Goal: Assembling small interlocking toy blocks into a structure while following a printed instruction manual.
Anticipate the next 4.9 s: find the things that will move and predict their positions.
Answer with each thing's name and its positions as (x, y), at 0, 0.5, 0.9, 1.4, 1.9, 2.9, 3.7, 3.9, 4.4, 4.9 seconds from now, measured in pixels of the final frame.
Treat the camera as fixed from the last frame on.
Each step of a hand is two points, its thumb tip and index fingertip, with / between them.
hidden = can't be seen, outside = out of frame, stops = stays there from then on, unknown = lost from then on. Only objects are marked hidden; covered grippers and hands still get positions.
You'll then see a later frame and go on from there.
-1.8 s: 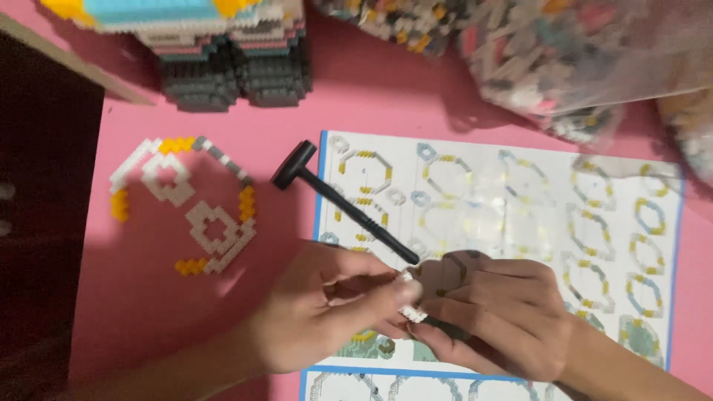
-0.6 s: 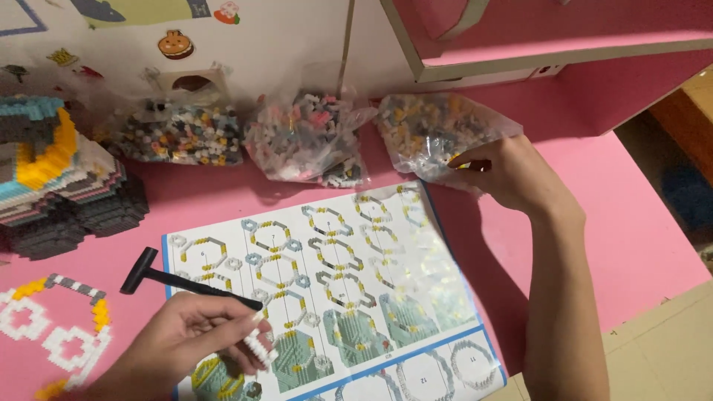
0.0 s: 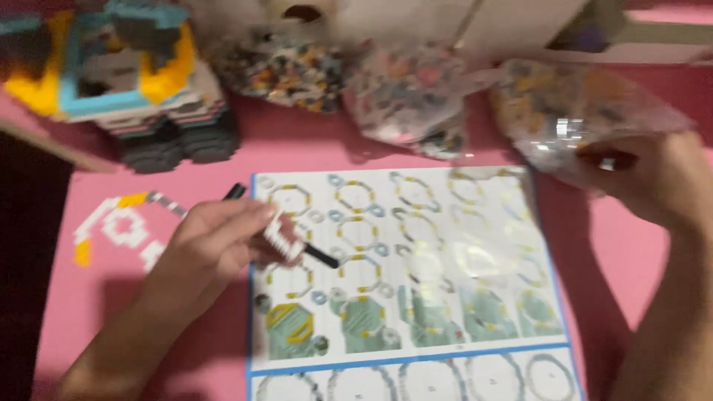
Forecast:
curved white block assembly: (280, 237) (320, 272) (336, 289) (328, 293) (332, 303) (333, 303) (326, 307) (328, 308) (329, 309) (332, 314)
short white block piece: hidden hidden (375, 268) (355, 270) (353, 292) (348, 288) (347, 299) stops
left hand: (273, 219)/(290, 240) (305, 252)/(330, 253) (323, 288)/(340, 276) (323, 295)/(339, 287) (322, 306)/(336, 290) (325, 299)/(337, 287) (328, 309)/(330, 318) (329, 310)/(334, 312) (330, 311)/(337, 308) (331, 314)/(342, 305)

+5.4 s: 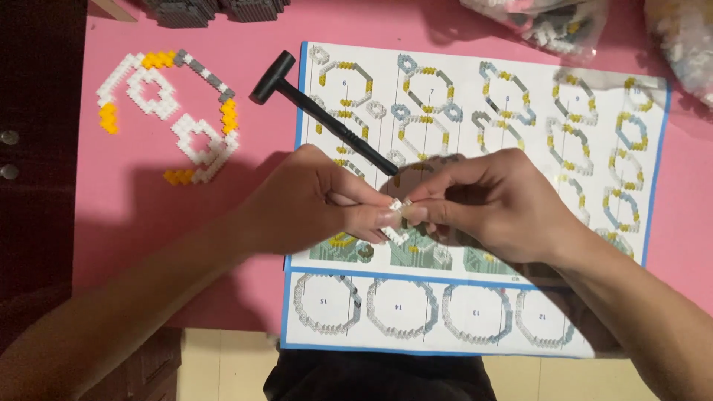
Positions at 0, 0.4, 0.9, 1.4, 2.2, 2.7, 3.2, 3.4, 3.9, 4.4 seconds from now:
black toy hammer: (328, 119) (328, 119) (328, 119) (328, 119) (328, 119) (328, 119) (374, 125) (377, 122) (498, 108) (461, 165)
curved white block assembly: (394, 223) (394, 223) (394, 223) (400, 195) (408, 201) (395, 180) (366, 190) (377, 182) (369, 187) (369, 190)
left hand: (391, 218)/(396, 211) (391, 217)/(401, 211) (392, 216)/(400, 213) (401, 227)/(402, 193) (406, 214)/(408, 206) (399, 204)/(387, 178) (382, 213)/(377, 192) (382, 194)/(379, 183) (379, 185)/(346, 181) (377, 221)/(361, 181)
right hand: (416, 214)/(407, 211) (418, 216)/(411, 213) (411, 217)/(408, 218) (423, 201)/(419, 198) (416, 192)/(418, 202) (409, 176)/(405, 136) (444, 175)/(456, 144) (438, 154)/(437, 129) (541, 99)/(571, 143) (524, 97)/(558, 170)

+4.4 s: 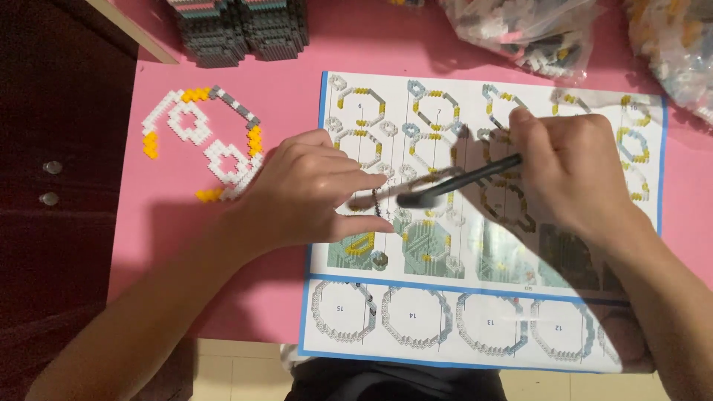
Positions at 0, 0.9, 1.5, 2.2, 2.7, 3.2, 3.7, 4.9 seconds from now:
black toy hammer: (468, 178) (491, 129) (382, 156) (372, 154) stops
curved white block assembly: (383, 203) (386, 206) (410, 265) (410, 196) (364, 199) (365, 193) (365, 193) (377, 166)
left hand: (391, 230)/(376, 192) (399, 235)/(377, 201) (421, 275)/(418, 239) (424, 224)/(392, 174) (410, 272)/(370, 200) (296, 138)/(324, 176) (373, 188)/(372, 164) (372, 179)/(345, 178)
right hand: (522, 114)/(558, 178) (558, 76)/(568, 160) (407, 184)/(418, 161) (414, 239)/(417, 209) (415, 216)/(412, 201) (382, 248)/(382, 216) (377, 246)/(409, 205) (395, 208)/(410, 197)

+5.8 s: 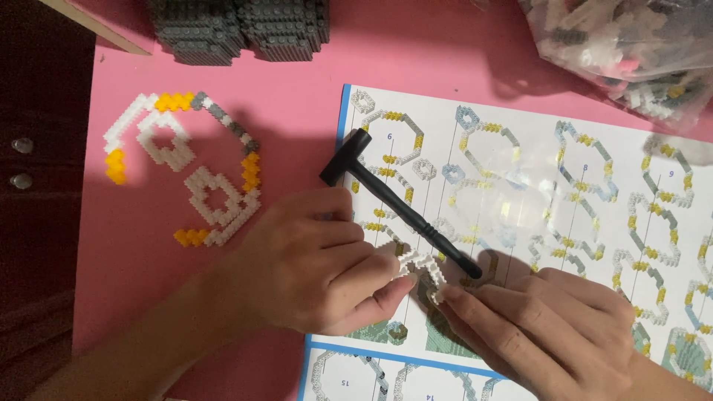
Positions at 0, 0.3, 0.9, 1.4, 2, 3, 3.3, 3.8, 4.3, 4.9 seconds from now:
curved white block assembly: (421, 265) (424, 265) (427, 265) (424, 263) (425, 267) (427, 275) (430, 276) (443, 294) (445, 301) (440, 287)
left hand: (413, 273)/(387, 256) (417, 271)/(374, 265) (418, 270)/(371, 268) (416, 270)/(377, 265) (420, 275)/(379, 267) (426, 283)/(375, 282) (426, 286)/(380, 280) (443, 317)/(392, 283) (443, 303)/(431, 276) (439, 306)/(420, 280)
right hand: (437, 296)/(447, 290) (468, 320)/(456, 295) (426, 331)/(469, 323) (471, 322)/(452, 291) (469, 321)/(451, 287) (464, 310)/(449, 279) (448, 343)/(450, 291) (468, 339)/(464, 309) (453, 322)/(467, 310) (430, 312)/(450, 297)

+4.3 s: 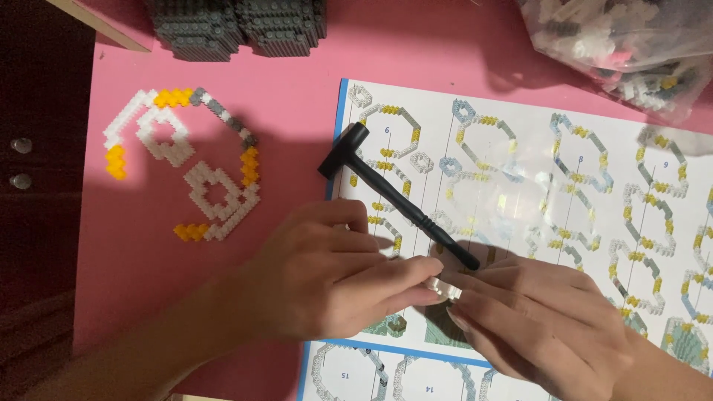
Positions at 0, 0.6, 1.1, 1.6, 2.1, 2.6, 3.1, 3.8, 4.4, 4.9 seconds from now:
curved white block assembly: (443, 288) (439, 274) (451, 287) (435, 277) (433, 272) (425, 269) (419, 248) (423, 261) (422, 268) (450, 232)
left hand: (442, 292)/(430, 265) (438, 294)/(419, 269) (449, 291)/(452, 285) (430, 259)/(438, 268) (432, 251)/(438, 260) (426, 236)/(433, 256) (411, 213)/(421, 220) (429, 226)/(439, 233) (432, 234)/(441, 240) (450, 193)/(466, 182)
right hand: (452, 311)/(466, 298) (429, 301)/(448, 286) (432, 285)/(448, 295) (436, 309)/(444, 285) (446, 297)/(451, 275) (453, 274)/(467, 287) (549, 316)/(524, 289) outside outside outside

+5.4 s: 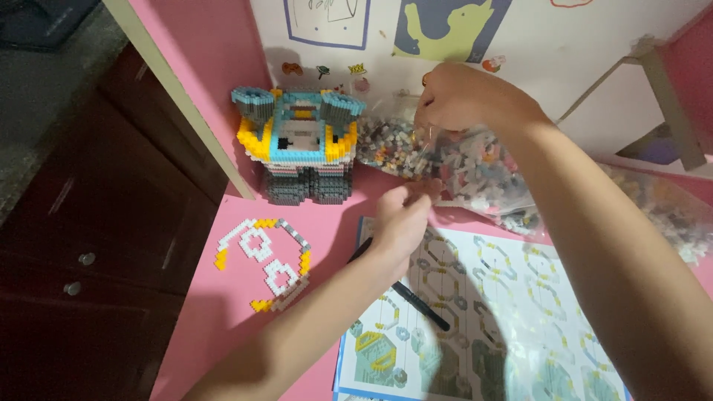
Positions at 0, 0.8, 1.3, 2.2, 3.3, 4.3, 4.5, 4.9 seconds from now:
curved white block assembly: (433, 249) (450, 199) (437, 200) (422, 323) (421, 325) (418, 324) (414, 316) (413, 314)
tiny white block: hidden hidden hidden (482, 304) (450, 296) (454, 293) (453, 292) (456, 319)
left hand: (422, 206)/(432, 211) (424, 210)/(435, 183) (420, 195)/(429, 183) (415, 324)/(422, 315) (418, 323)/(424, 322) (417, 325)/(423, 319) (404, 290)/(412, 311) (410, 295)/(398, 314)
right hand: (436, 112)/(432, 142) (429, 132)/(434, 126) (423, 91)/(424, 96) (483, 310)/(481, 295) (454, 301)/(453, 292) (465, 300)/(454, 286) (466, 297)/(459, 291) (458, 328)/(457, 316)

